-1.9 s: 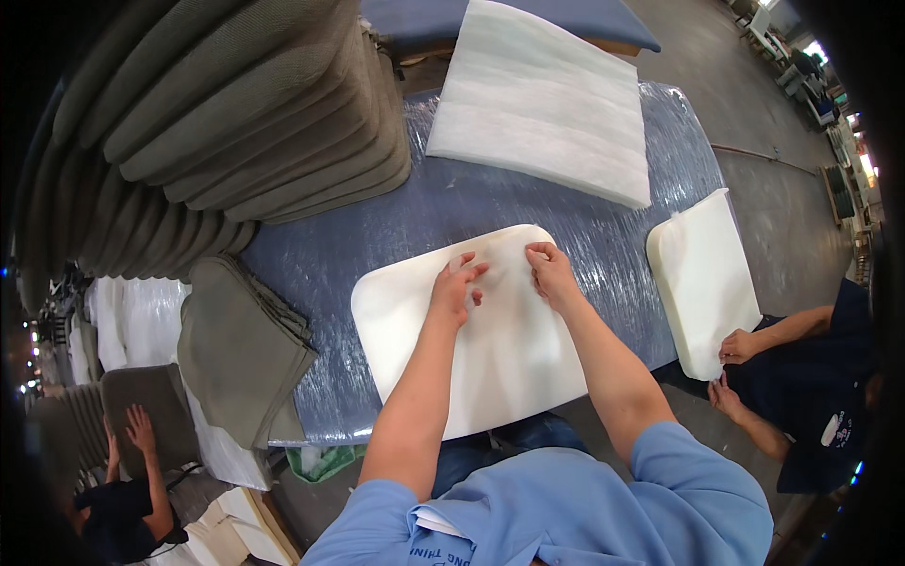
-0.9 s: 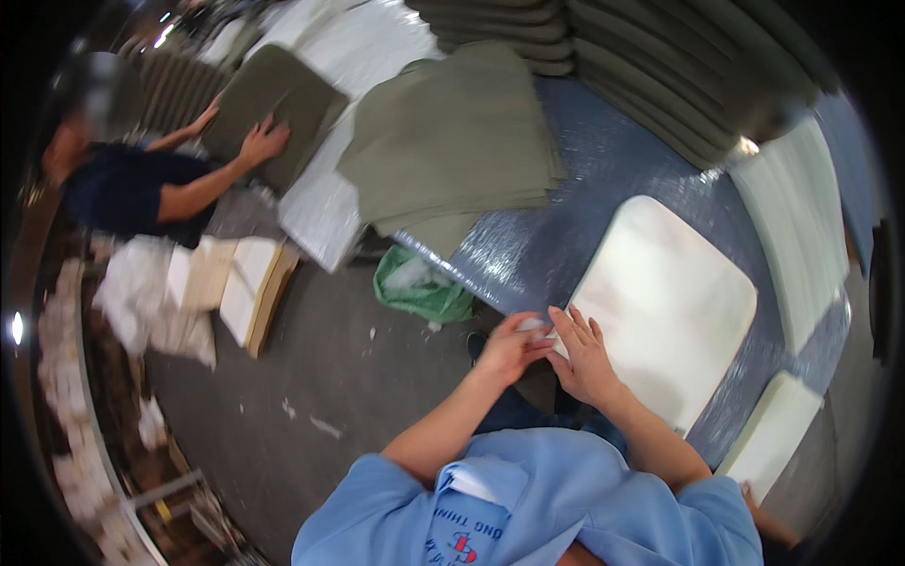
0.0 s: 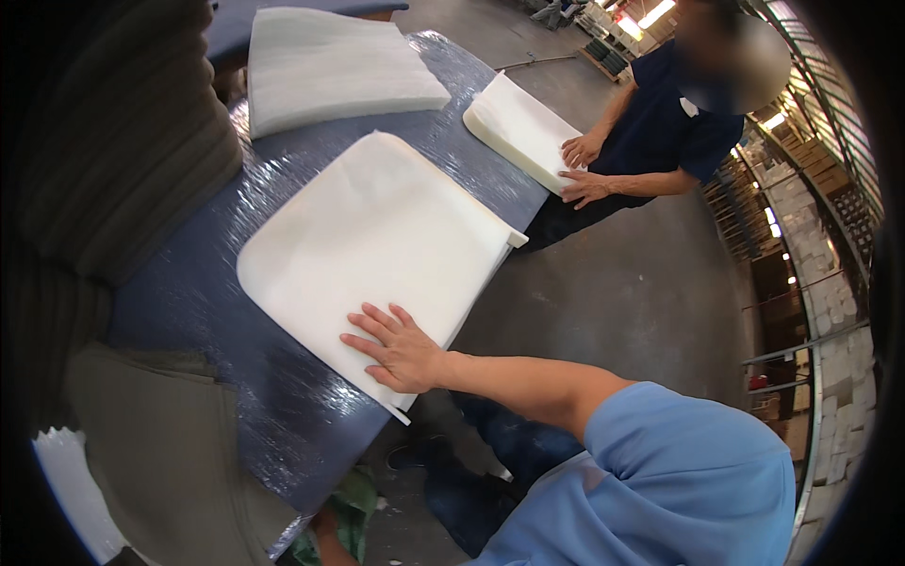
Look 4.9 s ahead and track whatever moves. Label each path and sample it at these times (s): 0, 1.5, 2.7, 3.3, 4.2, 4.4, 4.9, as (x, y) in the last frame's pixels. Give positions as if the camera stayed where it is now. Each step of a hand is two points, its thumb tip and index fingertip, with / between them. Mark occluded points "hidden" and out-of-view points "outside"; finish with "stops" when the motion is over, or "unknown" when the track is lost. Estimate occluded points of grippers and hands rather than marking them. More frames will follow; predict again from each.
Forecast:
thin white batting sheet: hidden hidden hidden (341, 49) (334, 44) (353, 37) outside
left hand: (330, 502)/(314, 487) (304, 252)/(271, 232) (316, 262)/(280, 246) (319, 262)/(281, 246) (317, 271)/(279, 255) (323, 265)/(286, 247) (305, 272)/(268, 248)
right hand: (370, 368)/(345, 334) (359, 198)/(357, 167) (377, 197)/(373, 163) (317, 132)/(313, 126) (312, 93)/(313, 97) (365, 42)/(363, 44) outside

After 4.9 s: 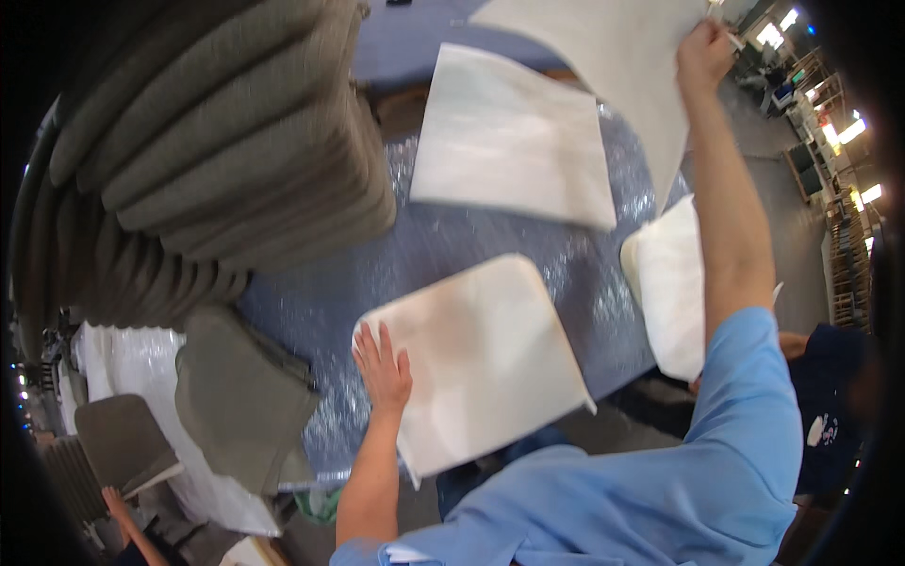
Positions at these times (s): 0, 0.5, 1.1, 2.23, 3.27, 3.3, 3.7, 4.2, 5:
thin white batting sheet: (629, 57) (717, 196) (626, 422) (443, 374) (438, 383) (438, 383) (438, 387) (443, 385) (456, 386)
left hand: (405, 352)/(381, 323) (410, 407)/(387, 401) (384, 410)/(362, 394) (357, 380)/(353, 375) (371, 427)/(367, 424) (371, 428)/(369, 425) (373, 432)/(371, 431) (353, 434)/(350, 430) (339, 391)/(353, 399)

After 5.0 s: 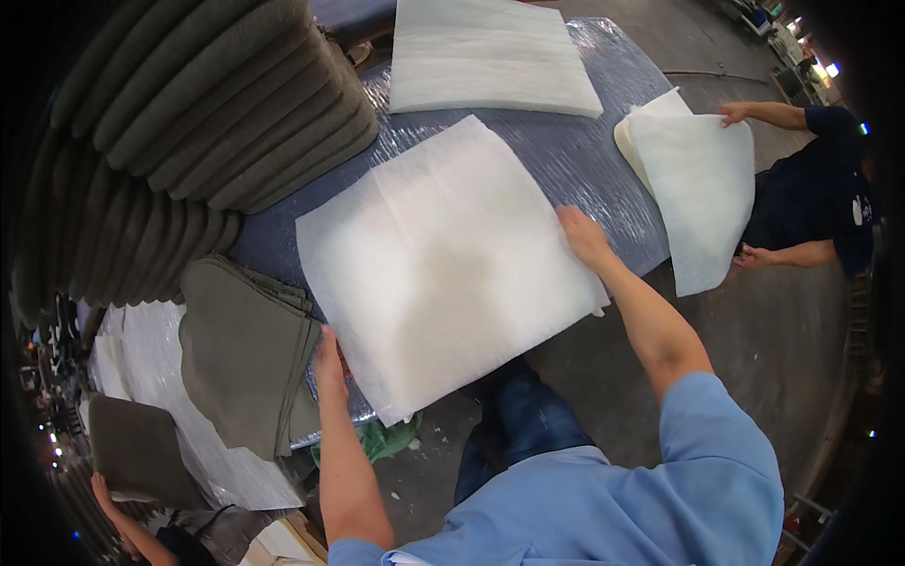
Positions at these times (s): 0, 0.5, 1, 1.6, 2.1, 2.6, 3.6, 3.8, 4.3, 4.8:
thin white batting sheet: (450, 269) (437, 261) (424, 254) (431, 257) (432, 261) (431, 258) (441, 268) (439, 273) (444, 267) (437, 267)
left hand: (328, 324)/(346, 334) (314, 316)/(324, 322) (292, 291)/(302, 300) (286, 263)/(300, 273) (281, 274)/(299, 282) (287, 286)/(306, 290) (335, 348)/(342, 355) (333, 352)/(353, 355) (345, 374)/(367, 375) (336, 386)/(348, 386)
right hand: (561, 207)/(561, 217) (538, 190)/(541, 203) (514, 159)/(521, 176) (502, 137)/(510, 155) (515, 148)/(515, 170) (532, 167)/(535, 188) (579, 235)/(586, 251) (586, 240)/(584, 249) (592, 244)/(590, 256) (587, 253)/(585, 265)

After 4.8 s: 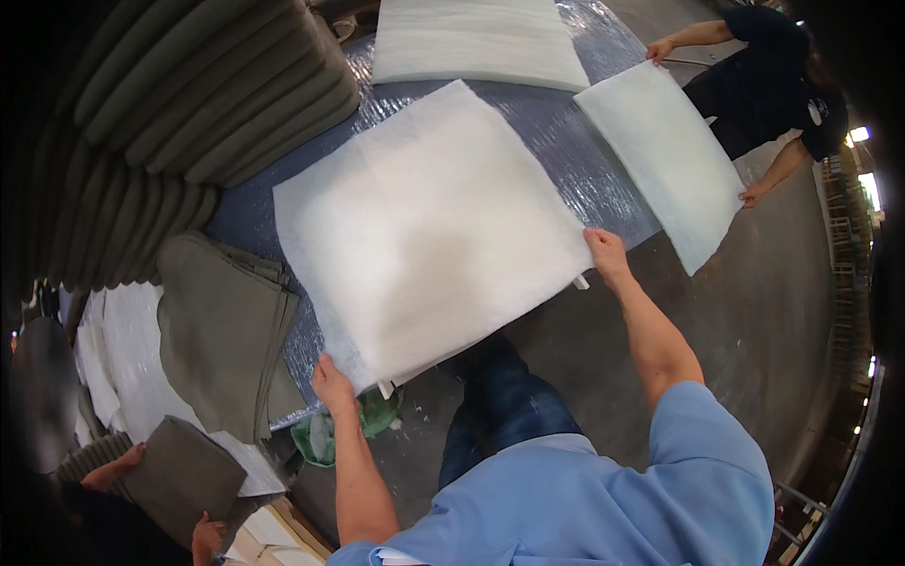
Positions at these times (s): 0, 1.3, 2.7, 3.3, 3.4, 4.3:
left hand: (322, 354)/(335, 355) (283, 273)/(305, 282) (342, 351)/(354, 353) (335, 350)/(344, 352) (338, 350)/(344, 352) (310, 304)/(323, 305)
right hand: (583, 230)/(580, 243) (537, 150)/(535, 168) (577, 234)/(576, 251) (578, 231)/(584, 244) (577, 232)/(583, 243) (564, 195)/(565, 208)

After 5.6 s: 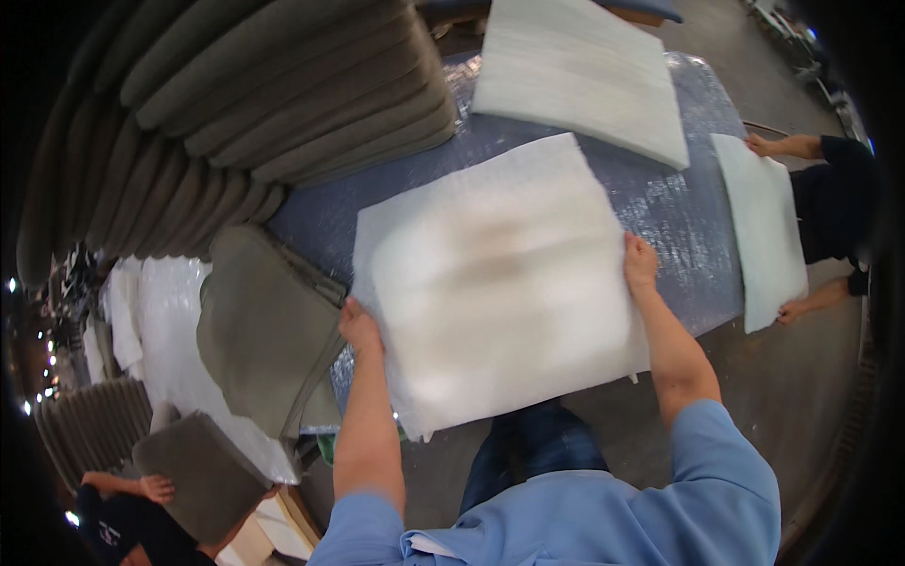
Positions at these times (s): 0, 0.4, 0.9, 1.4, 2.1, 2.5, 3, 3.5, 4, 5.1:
left hand: (353, 291)/(355, 293) (344, 261)/(360, 275) (336, 261)/(344, 268) (333, 280)/(355, 291) (349, 324)/(369, 326) (359, 334)/(365, 332) (381, 372)/(390, 369) (395, 376)/(394, 381) (399, 380)/(396, 376) (402, 379)/(420, 374)
right hand: (624, 232)/(622, 242) (605, 179)/(592, 204) (600, 183)/(598, 193) (609, 208)/(594, 220) (624, 247)/(610, 265) (624, 262)/(619, 276) (640, 300)/(638, 314) (623, 303)/(629, 310) (619, 314)/(624, 311) (619, 313)/(602, 319)

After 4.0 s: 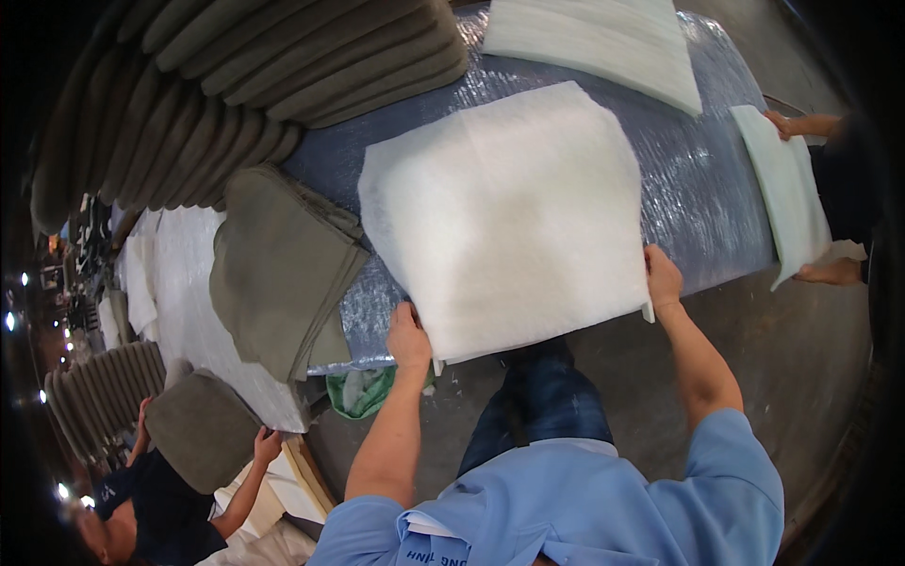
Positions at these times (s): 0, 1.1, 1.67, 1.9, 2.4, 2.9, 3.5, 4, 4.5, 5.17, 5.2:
white foam seat cushion: (512, 233) (512, 237) (510, 265) (504, 262) (514, 261) (514, 261) (514, 261) (514, 261) (505, 256) stops
thin white batting sheet: (509, 224) (508, 227) (506, 254) (502, 250) (520, 248) (512, 242) (510, 248) (513, 253) (502, 246) stops
left hand: (413, 313)/(410, 309) (416, 310)/(435, 308) (423, 339)/(442, 341) (424, 340)/(432, 344) (406, 286)/(418, 286) (416, 301)/(411, 300) (406, 301)/(399, 302) (410, 286)/(425, 295) (388, 289)/(377, 301) (388, 253)/(403, 262) (386, 253)/(403, 262)
right hand: (639, 256)/(645, 254) (639, 253)/(622, 262) (637, 281)/(629, 293) (631, 281)/(633, 292) (650, 233)/(640, 234) (635, 243)/(631, 243) (636, 235)/(625, 244) (625, 226)/(616, 247) (621, 219)/(629, 234) (600, 191)/(607, 222) (601, 189)/(609, 221)

